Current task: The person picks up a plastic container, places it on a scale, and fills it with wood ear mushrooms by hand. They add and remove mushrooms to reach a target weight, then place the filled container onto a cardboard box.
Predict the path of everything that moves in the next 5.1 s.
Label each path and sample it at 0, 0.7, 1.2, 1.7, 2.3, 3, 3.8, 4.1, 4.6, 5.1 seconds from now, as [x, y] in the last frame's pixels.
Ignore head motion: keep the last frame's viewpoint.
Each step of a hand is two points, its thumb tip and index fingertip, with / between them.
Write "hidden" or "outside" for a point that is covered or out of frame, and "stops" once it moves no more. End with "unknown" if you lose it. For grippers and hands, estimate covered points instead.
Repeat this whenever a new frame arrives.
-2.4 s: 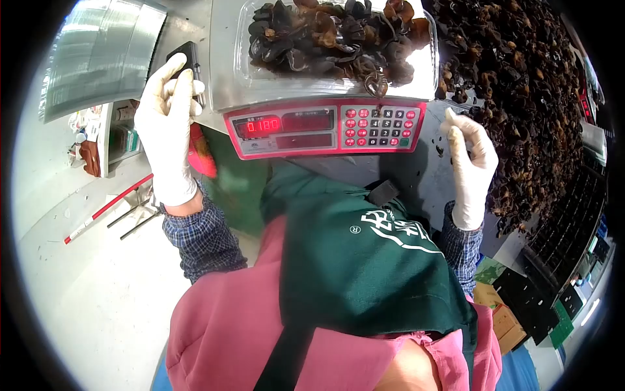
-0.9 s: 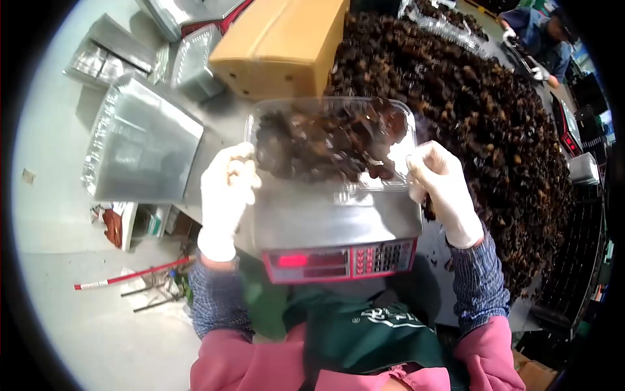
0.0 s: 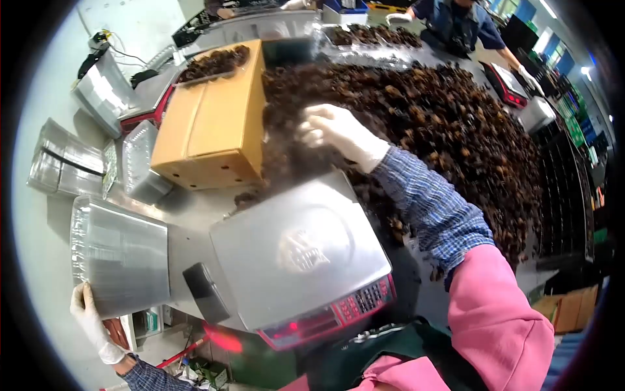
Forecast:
clear plastic container: [80, 244] [75, 213] [298, 245] stops
handful of wood ear mushrooms: hidden hidden hidden hidden hidden [439, 271] [439, 285] stops
left hand: [85, 285]/[88, 284] [80, 276]/[69, 272] [325, 310]/[319, 298] [444, 295]/[444, 266] [469, 253]/[474, 220] [419, 310]/[423, 301] [427, 311]/[421, 269] [428, 310]/[424, 267] [429, 310]/[426, 268] unknown
right hand: [313, 114]/[307, 115] [504, 270]/[500, 261] [437, 280]/[443, 267] [472, 257]/[476, 248] [502, 251]/[512, 240] [430, 314]/[429, 302] [482, 285]/[490, 273] [457, 275]/[469, 256] [473, 246]/[474, 237] [439, 294]/[437, 277]

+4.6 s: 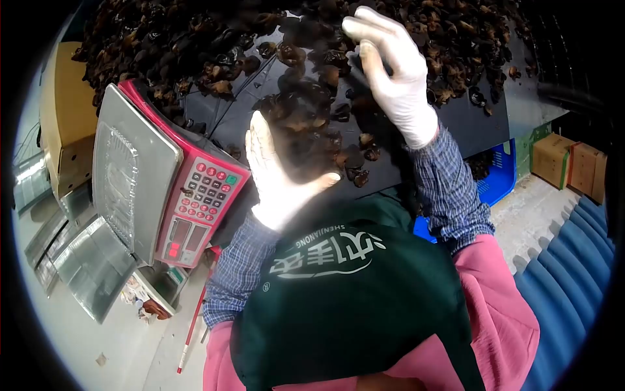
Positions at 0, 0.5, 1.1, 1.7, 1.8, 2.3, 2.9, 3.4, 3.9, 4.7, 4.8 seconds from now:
clear plastic container: [120, 180] [120, 180] [120, 180] [120, 180] [120, 180] [120, 180] [120, 180] [120, 180] [120, 180] [120, 180] [133, 187]
handful of wood ear mushrooms: [311, 135] [297, 140] [301, 145] [313, 149] [316, 152] [319, 137] [271, 83] [109, 204] [111, 203] [116, 216] [115, 215]
right hand: [359, 46]/[348, 28] [311, 155]/[290, 127] [300, 122]/[291, 84] [295, 62]/[292, 48] [316, 69]/[310, 59] [345, 161]/[329, 101] [296, 89]/[248, 44] [120, 184]/[88, 187] [114, 192]/[95, 176] [112, 184]/[99, 170] [115, 195]/[101, 182]

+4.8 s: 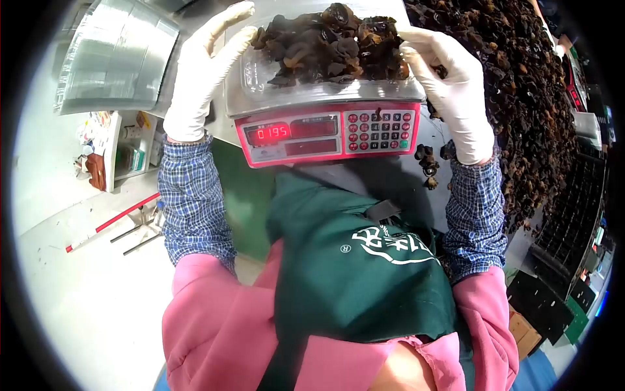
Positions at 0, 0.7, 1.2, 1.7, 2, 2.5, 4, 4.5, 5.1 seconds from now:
clear plastic container: [329, 53] [332, 59] [319, 62] [316, 75] [317, 75] [323, 71] [325, 59] stops
handful of wood ear mushrooms: [330, 47] [337, 48] [329, 51] [324, 64] [324, 65] [327, 62] [326, 53] stops
small clump of wood ear mushrooms: hidden hidden hidden [393, 24] [390, 24] [453, 48] hidden hidden hidden
left hand: [245, 33]/[247, 9] [276, 46]/[276, 13] [244, 56]/[242, 25] [250, 51]/[251, 25] [248, 49]/[249, 25] [236, 59]/[230, 38] [238, 79]/[233, 69] [243, 90]/[235, 67] [306, 83]/[303, 40]
right hand: [400, 55]/[402, 33] [433, 133]/[441, 110] [416, 85]/[410, 42] [424, 83]/[410, 55] [408, 45]/[405, 22] [469, 67]/[471, 50] [434, 67]/[427, 67] [418, 54]/[425, 46] [374, 46]/[367, 24]

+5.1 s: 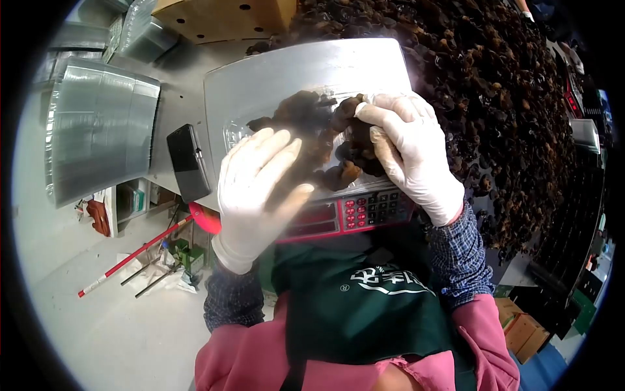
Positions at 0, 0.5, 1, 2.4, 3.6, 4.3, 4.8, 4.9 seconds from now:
clear plastic container: [317, 145] [317, 145] [317, 145] [317, 145] outside outside stops
clear plastic container: hidden hidden hidden hidden [48, 139] [58, 126] hidden [71, 56]
handful of wood ear mushrooms: [320, 139] [329, 140] [333, 147] [321, 147] outside outside stops
left hand: [302, 184]/[294, 143] [314, 158]/[276, 87] [303, 172]/[301, 146] [204, 196]/[199, 173] [161, 20]/[167, 13] [57, 164]/[60, 162] [38, 147]/[36, 149] [64, 143]/[58, 137]
right hand: [373, 134]/[366, 111] [380, 115]/[375, 90] [396, 128]/[385, 108] [459, 160]/[442, 135] outside [470, 46]/[459, 38] [508, 256]/[505, 241] [501, 256]/[501, 243]

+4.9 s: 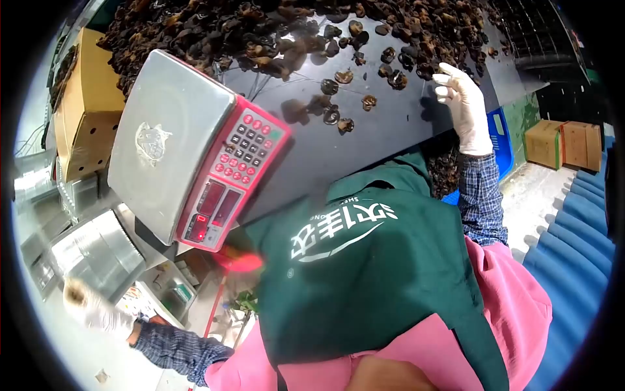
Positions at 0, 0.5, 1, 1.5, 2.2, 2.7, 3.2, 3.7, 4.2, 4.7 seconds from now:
clear plastic container: [47, 244] [157, 157] [154, 148] stops
handful of wood ear mushrooms: [318, 109] [318, 109] [318, 109] hidden hidden hidden [355, 118] [356, 113] [343, 116] [348, 108]
left hand: [72, 280]/[69, 281] [222, 201]/[200, 183] [322, 179]/[323, 165] [326, 178]/[330, 168] [327, 119]/[342, 111] [359, 145]/[334, 97] [358, 145]/[332, 95] [364, 149]/[331, 94] [359, 144]/[315, 91] [361, 144]/[320, 91]
right hand: [452, 75]/[440, 65] [345, 98]/[337, 74] [441, 145]/[443, 128] [315, 124]/[305, 110] [411, 60]/[425, 36] [351, 142]/[342, 113] [438, 97]/[453, 81] [403, 67]/[406, 63] [381, 65]/[378, 49] [373, 76]/[368, 63]

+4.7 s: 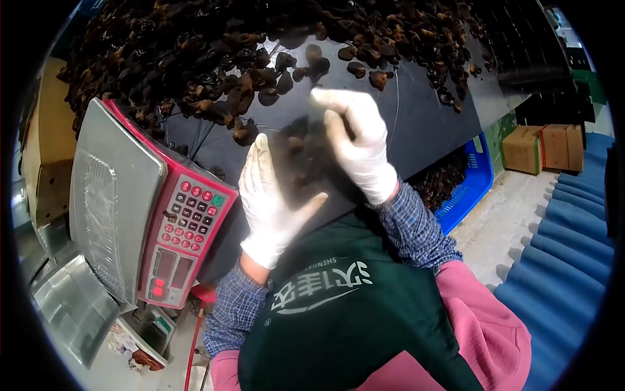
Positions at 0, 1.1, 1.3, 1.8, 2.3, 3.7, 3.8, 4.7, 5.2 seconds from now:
handful of wood ear mushrooms: [301, 154] [301, 170] [294, 168] [228, 168] [104, 175] [98, 218] stops
handful of wood ear mushrooms: hidden hidden hidden hidden hidden [332, 122] [332, 122] [331, 131] [322, 138]
left hand: [319, 193]/[263, 140] [322, 206]/[263, 152] [318, 194]/[249, 146] [311, 172]/[291, 125] [163, 169]/[98, 128] [129, 256]/[114, 236] [245, 237]/[237, 210] [336, 169]/[294, 104] [332, 166]/[286, 105]
right hand: [330, 114]/[322, 99] [368, 171]/[360, 157] [309, 151]/[306, 115] [294, 177]/[288, 133] [93, 162]/[107, 142] [408, 83]/[402, 64] [401, 84]/[398, 67] [347, 91]/[346, 61] [312, 98]/[301, 69]

